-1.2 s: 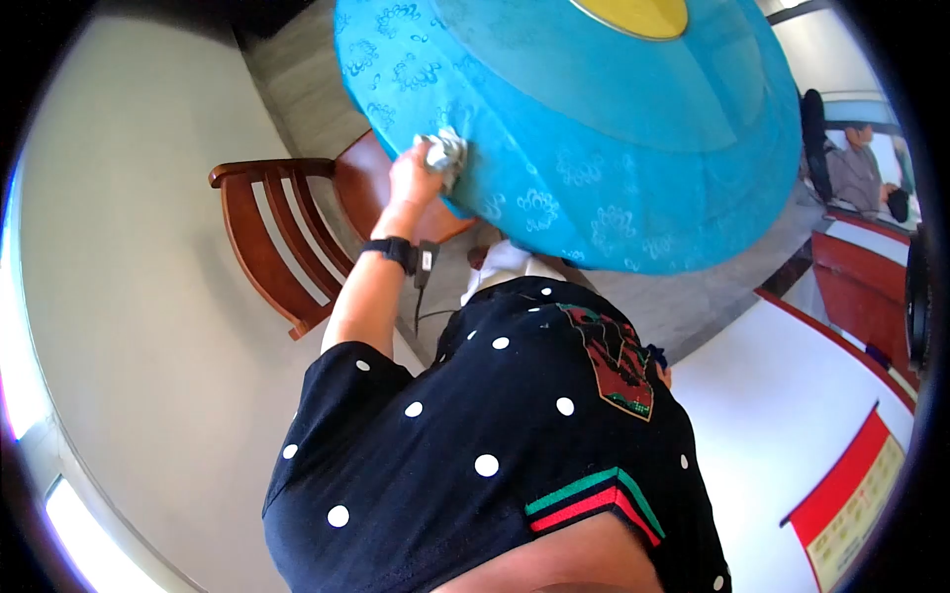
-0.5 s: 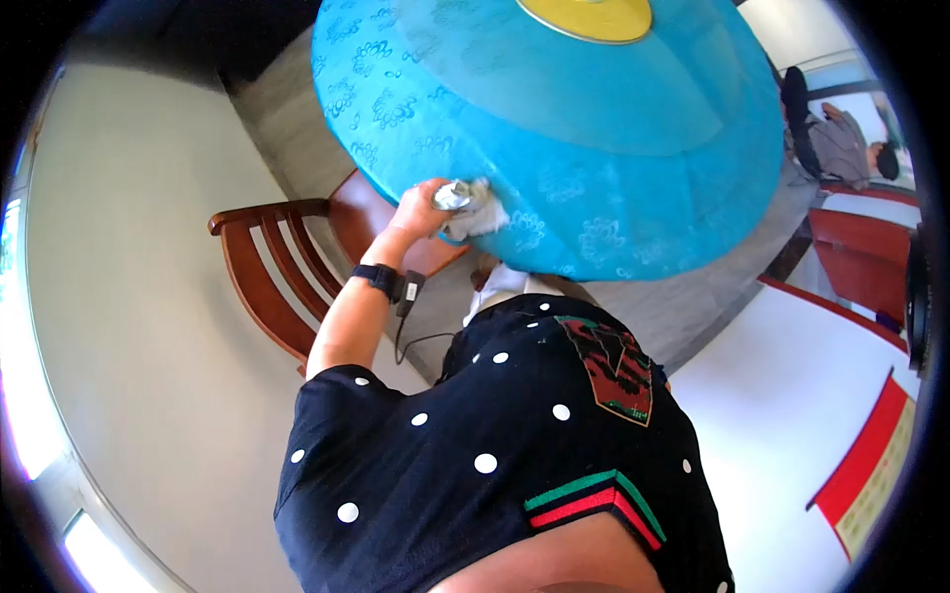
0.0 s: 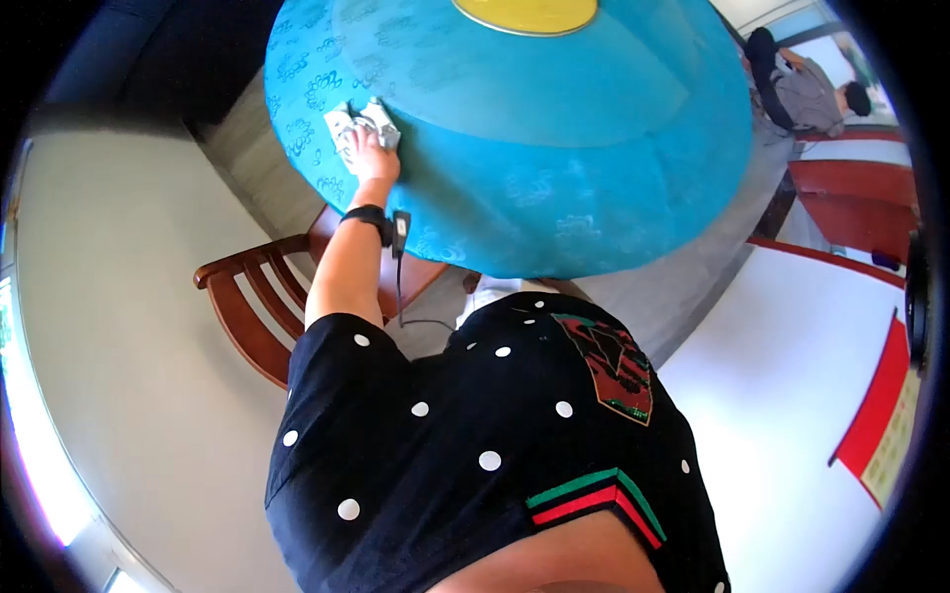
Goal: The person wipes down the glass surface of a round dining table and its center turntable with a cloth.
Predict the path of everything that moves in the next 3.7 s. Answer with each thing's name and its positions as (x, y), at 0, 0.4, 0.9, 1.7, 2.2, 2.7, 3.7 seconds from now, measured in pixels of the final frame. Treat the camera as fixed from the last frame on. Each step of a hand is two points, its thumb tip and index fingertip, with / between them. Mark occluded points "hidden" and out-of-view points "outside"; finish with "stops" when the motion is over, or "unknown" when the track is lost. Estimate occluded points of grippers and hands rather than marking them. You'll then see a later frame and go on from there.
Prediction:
white wiping cloth: (362, 127) (473, 152) (557, 232) (494, 165) (591, 162) (631, 241) (495, 188)
dark blue cloth: hidden hidden hidden (650, 383) (675, 378) (657, 389) (675, 360)
left hand: (384, 145)/(366, 130) (490, 192)/(494, 166) (531, 267)/(551, 257) (515, 190)/(499, 169) (615, 188)/(606, 168) (610, 269)/(627, 258) (522, 212)/(494, 190)
right hand: (646, 378)/(646, 378) (641, 379)/(639, 379) (636, 384)/(633, 383) (647, 386)/(647, 382) (673, 380)/(671, 376) (655, 394)/(653, 389) (673, 363)/(673, 360)

